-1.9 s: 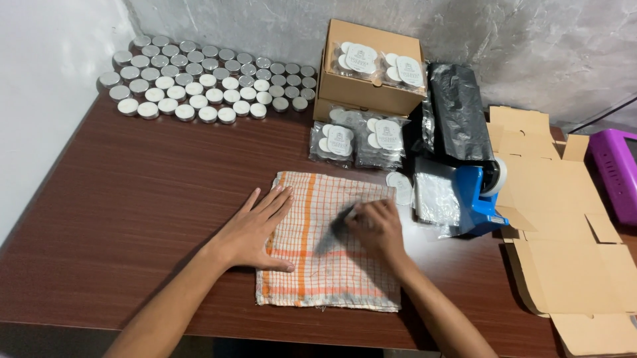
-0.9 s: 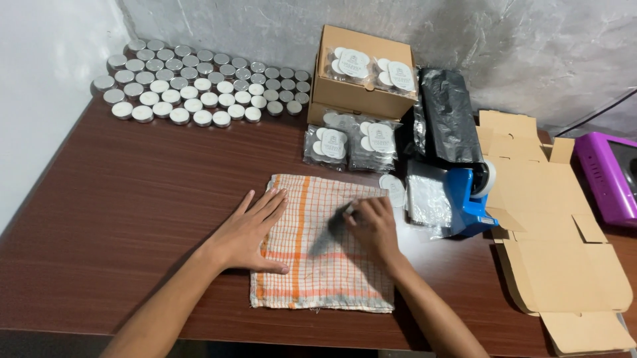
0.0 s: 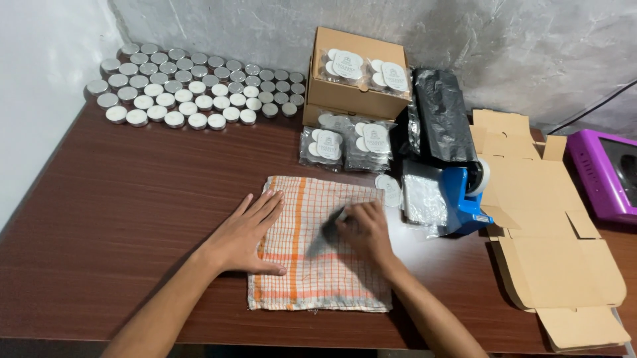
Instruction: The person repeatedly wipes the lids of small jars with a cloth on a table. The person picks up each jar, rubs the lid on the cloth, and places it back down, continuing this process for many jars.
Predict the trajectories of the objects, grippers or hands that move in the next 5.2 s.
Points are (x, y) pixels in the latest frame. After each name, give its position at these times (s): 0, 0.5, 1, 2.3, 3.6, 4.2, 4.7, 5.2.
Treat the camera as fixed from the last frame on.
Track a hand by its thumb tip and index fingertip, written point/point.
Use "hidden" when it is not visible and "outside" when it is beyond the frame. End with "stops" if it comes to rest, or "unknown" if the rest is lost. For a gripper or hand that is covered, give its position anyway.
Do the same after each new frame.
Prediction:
small round tin with white top: (342, 216) (329, 234) (316, 254) (343, 225) (349, 211) (319, 250) (315, 254) (319, 244)
right hand: (338, 221)/(345, 216) (324, 242)/(330, 236) (312, 267)/(314, 258) (339, 230)/(348, 219) (346, 217)/(353, 210) (306, 262)/(319, 254) (306, 269)/(303, 260) (298, 260)/(308, 253)

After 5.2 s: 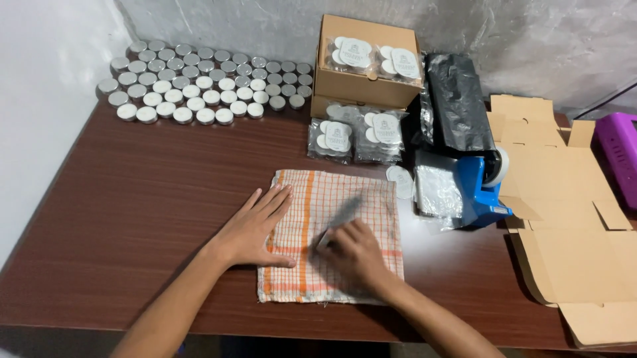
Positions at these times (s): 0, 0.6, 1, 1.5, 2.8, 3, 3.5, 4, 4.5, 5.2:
small round tin with white top: (325, 240) (357, 200) (361, 197) (359, 201) (335, 228) (344, 219) (347, 210) (325, 242) (350, 216) (368, 161)
left hand: (294, 271)/(294, 199) (294, 273)/(295, 199) (295, 271)/(295, 200) (295, 257)/(296, 201) (297, 257)/(296, 200) (296, 258)/(295, 201) (297, 256)/(295, 199) (297, 255)/(295, 196) (297, 254)/(295, 194) (276, 197)/(265, 160)
right hand: (304, 255)/(315, 249) (351, 203)/(361, 197) (354, 199)/(366, 195) (355, 207)/(361, 201) (319, 247)/(333, 236) (336, 225)/(346, 217) (348, 219)/(352, 200) (324, 256)/(325, 232) (344, 225)/(349, 207) (365, 217)/(367, 194)

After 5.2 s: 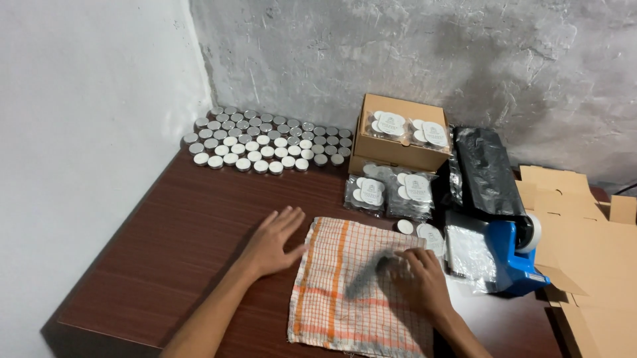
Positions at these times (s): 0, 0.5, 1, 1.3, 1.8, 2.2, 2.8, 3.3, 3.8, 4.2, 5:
small round tin with white top: (276, 167) (269, 166) (270, 175) (329, 234) (346, 249) (362, 242) (375, 250) (378, 248) (373, 258) (377, 257) (368, 261)
left hand: (311, 246)/(305, 212) (275, 180)/(266, 165) (273, 181)/(267, 171) (328, 249)/(322, 226) (332, 287)/(331, 233) (329, 306)/(331, 237) (326, 312)/(329, 237) (321, 312)/(328, 236) (321, 315)/(328, 239) (327, 320)/(328, 246) (328, 326)/(326, 239)
right hand: (394, 277)/(397, 254) (374, 287)/(380, 269) (384, 275)/(393, 256) (386, 272)/(391, 256) (360, 268)/(364, 253) (357, 253)/(367, 237) (371, 259)/(378, 243) (375, 258)/(377, 242) (368, 266)/(375, 252) (374, 268)/(374, 251) (363, 270)/(370, 258)

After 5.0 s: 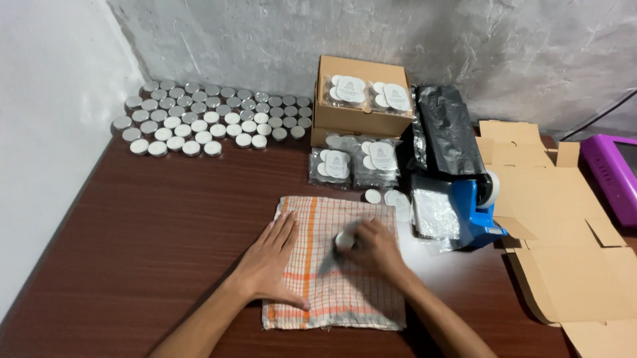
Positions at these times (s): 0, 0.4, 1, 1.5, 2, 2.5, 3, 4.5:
small round tin with white top: (344, 241) (349, 233) (329, 255) (317, 272) (332, 256) (361, 219) (356, 228) (317, 261)
right hand: (340, 248)/(346, 235) (344, 240)/(353, 232) (323, 262)/(331, 248) (310, 282)/(321, 266) (328, 260)/(336, 248) (353, 223)/(369, 218) (350, 234)/(362, 228) (313, 277)/(324, 258)

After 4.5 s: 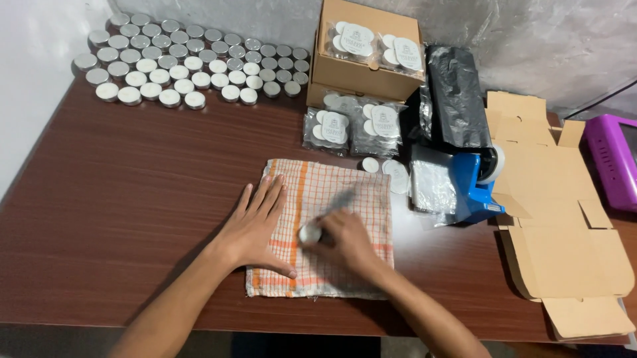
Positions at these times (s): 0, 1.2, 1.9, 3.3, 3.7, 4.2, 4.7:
small round tin with white top: (310, 234) (309, 249) (349, 194) (339, 207) (326, 222) (315, 239) (337, 211)
right hand: (303, 249)/(316, 230) (302, 260)/(308, 244) (341, 202)/(358, 192) (336, 215)/(340, 198) (319, 233)/(326, 220) (307, 258)/(313, 242) (333, 222)/(339, 213)

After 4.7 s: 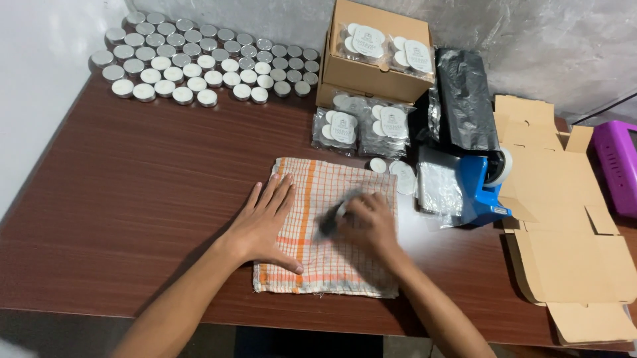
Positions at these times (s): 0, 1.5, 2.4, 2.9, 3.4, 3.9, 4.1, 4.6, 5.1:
small round tin with white top: (343, 209) (315, 241) (322, 232) (349, 203) (366, 191) (343, 208) (333, 221) (359, 196) (359, 192)
right hand: (339, 220)/(346, 211) (307, 255)/(316, 248) (312, 246)/(320, 237) (342, 211)/(351, 206) (358, 196)/(366, 191) (335, 218)/(344, 212) (324, 228)/(333, 223) (353, 203)/(359, 200) (354, 200)/(361, 193)

